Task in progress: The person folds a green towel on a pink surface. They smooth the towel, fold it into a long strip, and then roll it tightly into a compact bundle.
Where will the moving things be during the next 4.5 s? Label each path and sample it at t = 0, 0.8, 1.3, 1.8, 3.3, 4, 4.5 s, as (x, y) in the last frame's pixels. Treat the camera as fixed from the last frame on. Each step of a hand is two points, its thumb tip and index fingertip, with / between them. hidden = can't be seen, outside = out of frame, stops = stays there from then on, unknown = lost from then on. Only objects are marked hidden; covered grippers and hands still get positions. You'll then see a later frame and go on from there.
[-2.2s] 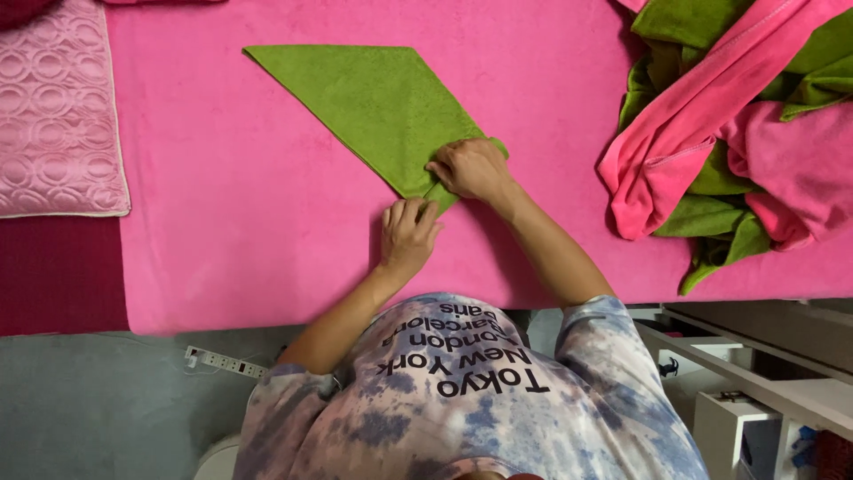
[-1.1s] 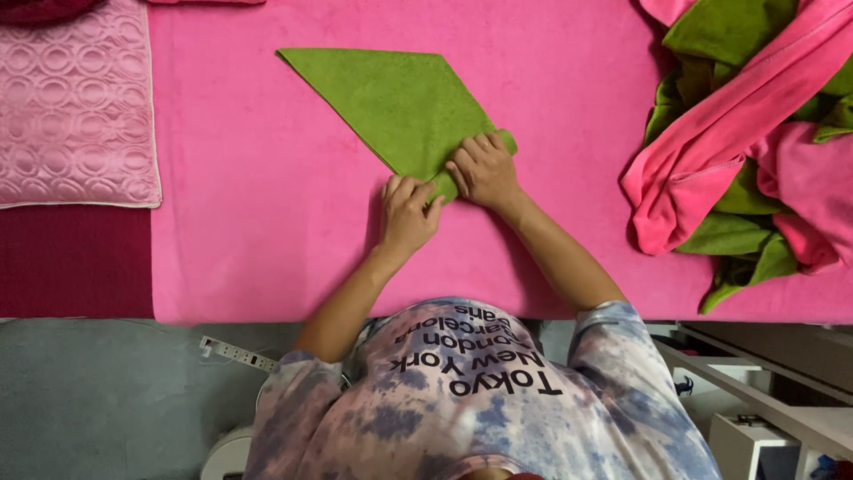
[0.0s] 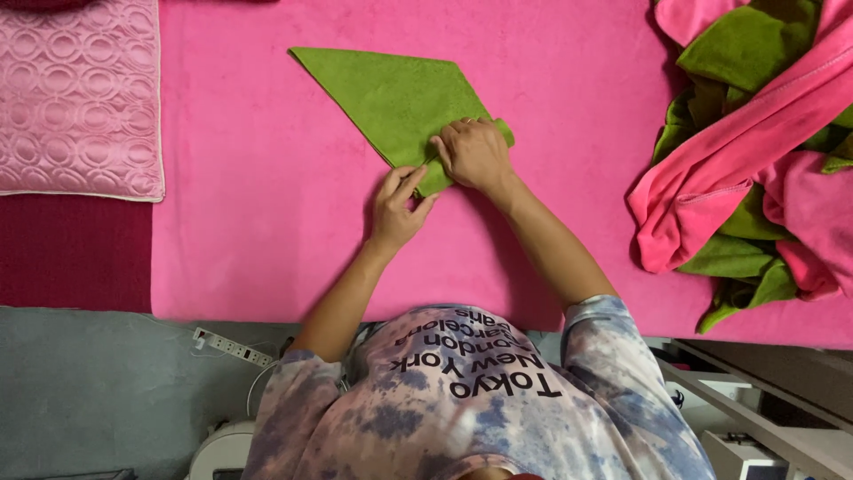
green towel: (413, 113) (413, 115) (408, 109) (408, 108) (423, 156) (414, 150) (408, 140)
left hand: (436, 194)/(425, 168) (433, 193)/(427, 173) (432, 183)/(417, 164) (427, 184)/(414, 159) (414, 222)/(408, 196) (409, 200)/(399, 175) (405, 200)/(393, 158)
right hand: (435, 137)/(450, 147) (440, 157)/(455, 157) (427, 133)/(445, 139) (430, 153)/(441, 145) (426, 204)/(439, 193) (419, 167)/(436, 168) (412, 142)/(429, 149)

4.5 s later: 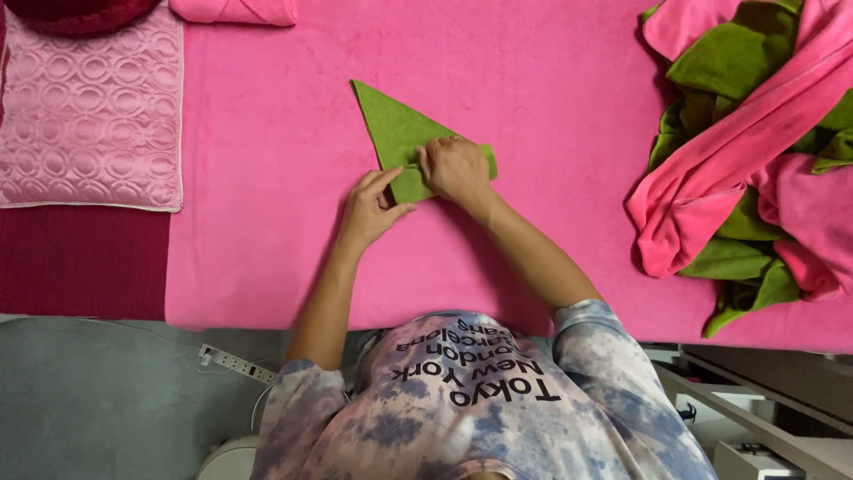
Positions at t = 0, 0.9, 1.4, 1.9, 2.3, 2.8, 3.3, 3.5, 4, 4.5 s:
green towel: (416, 149) (407, 142) (409, 134) (404, 125) (409, 122) (412, 114) (419, 219) (406, 231) (406, 210) (397, 212)
left hand: (413, 207)/(402, 167) (406, 185)/(384, 169) (404, 177)/(392, 139) (402, 154)/(392, 116) (389, 145)/(381, 123) (377, 139)/(366, 142) (431, 202)/(424, 177) (424, 216)/(435, 182) (429, 198)/(450, 168) (439, 206)/(444, 196)
right hand: (419, 151)/(435, 159) (403, 138)/(420, 144) (404, 146)/(413, 141) (395, 117)/(411, 122) (398, 155)/(405, 130) (409, 143)/(400, 106) (442, 191)/(455, 165) (444, 211)/(455, 191) (448, 241)/(434, 205) (440, 214)/(440, 207)

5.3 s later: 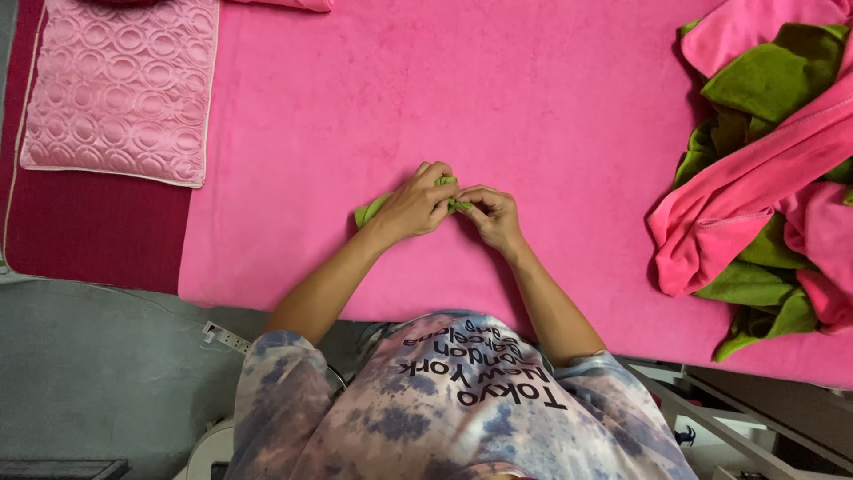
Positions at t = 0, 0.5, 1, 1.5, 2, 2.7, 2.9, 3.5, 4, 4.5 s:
green towel: (411, 203) (408, 203) (407, 208) (408, 205) (407, 205) (408, 207) (412, 192) (476, 198) (481, 202) (476, 147)
left hand: (444, 205)/(451, 200) (443, 196)/(451, 194) (446, 194)/(453, 192) (436, 217)/(446, 169) (435, 211)/(439, 164) (442, 219)/(446, 169) (442, 201)/(437, 149) (459, 228)/(467, 172) (477, 236)/(472, 188) (498, 167)/(464, 85)
right hand: (454, 206)/(454, 201) (451, 198)/(460, 199) (443, 203)/(456, 193) (446, 195)/(454, 195) (440, 199)/(451, 197) (443, 199)/(444, 210) (454, 187)/(464, 161) (481, 220)/(499, 179) (493, 221)/(502, 188) (473, 114)/(502, 82)

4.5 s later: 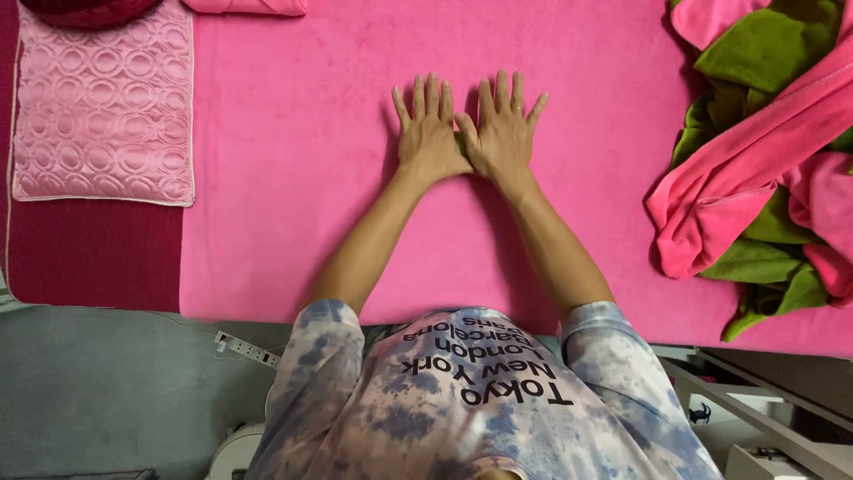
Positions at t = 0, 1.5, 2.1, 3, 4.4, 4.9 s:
green towel: (464, 144) (464, 215) (462, 218) (467, 221) (466, 212) (464, 209)
left hand: (488, 163)/(447, 81) (470, 231)/(458, 200) (496, 239)/(502, 193) (509, 260)/(524, 184) (436, 236)/(429, 187) (429, 233)/(429, 187)
right hand: (458, 112)/(486, 75) (490, 192)/(491, 186) (515, 229)/(533, 205) (541, 205)/(533, 194) (487, 219)/(503, 181) (499, 233)/(506, 187)

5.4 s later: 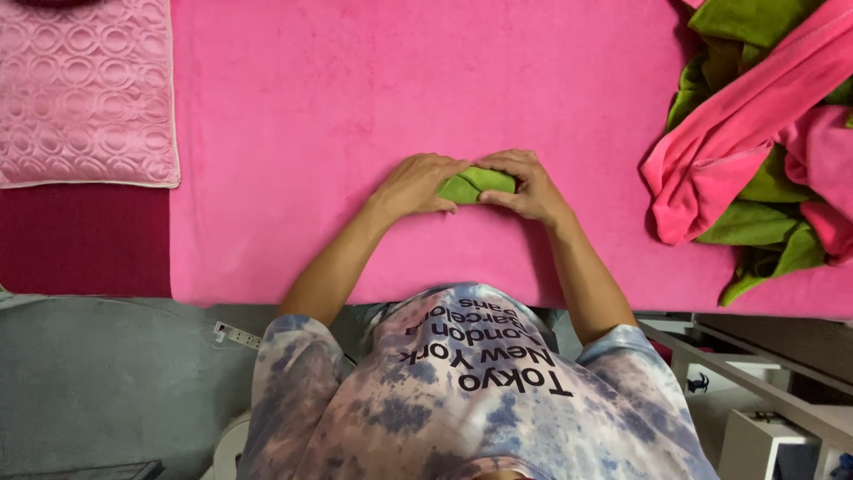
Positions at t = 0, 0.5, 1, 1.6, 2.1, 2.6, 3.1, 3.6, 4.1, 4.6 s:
green towel: (462, 184) (462, 175) (464, 174) (455, 167) (450, 182) (452, 174) (230, 13) outside outside outside
left hand: (452, 215)/(469, 165) (459, 196)/(470, 166) (457, 198)/(469, 157) (407, 183)/(423, 151) (419, 199)/(432, 167) (446, 185)/(466, 154) (238, 28)/outside (221, 20)/outside (278, 11)/outside (277, 16)/(175, 0)
right hand: (476, 199)/(475, 164) (491, 212)/(500, 146) (485, 191)/(483, 155) (504, 171)/(495, 147) (467, 205)/(463, 166) (521, 174)/(550, 118) (505, 153)/(539, 116) (496, 152)/(527, 114) (495, 151)/(527, 115) (491, 162)/(526, 119)

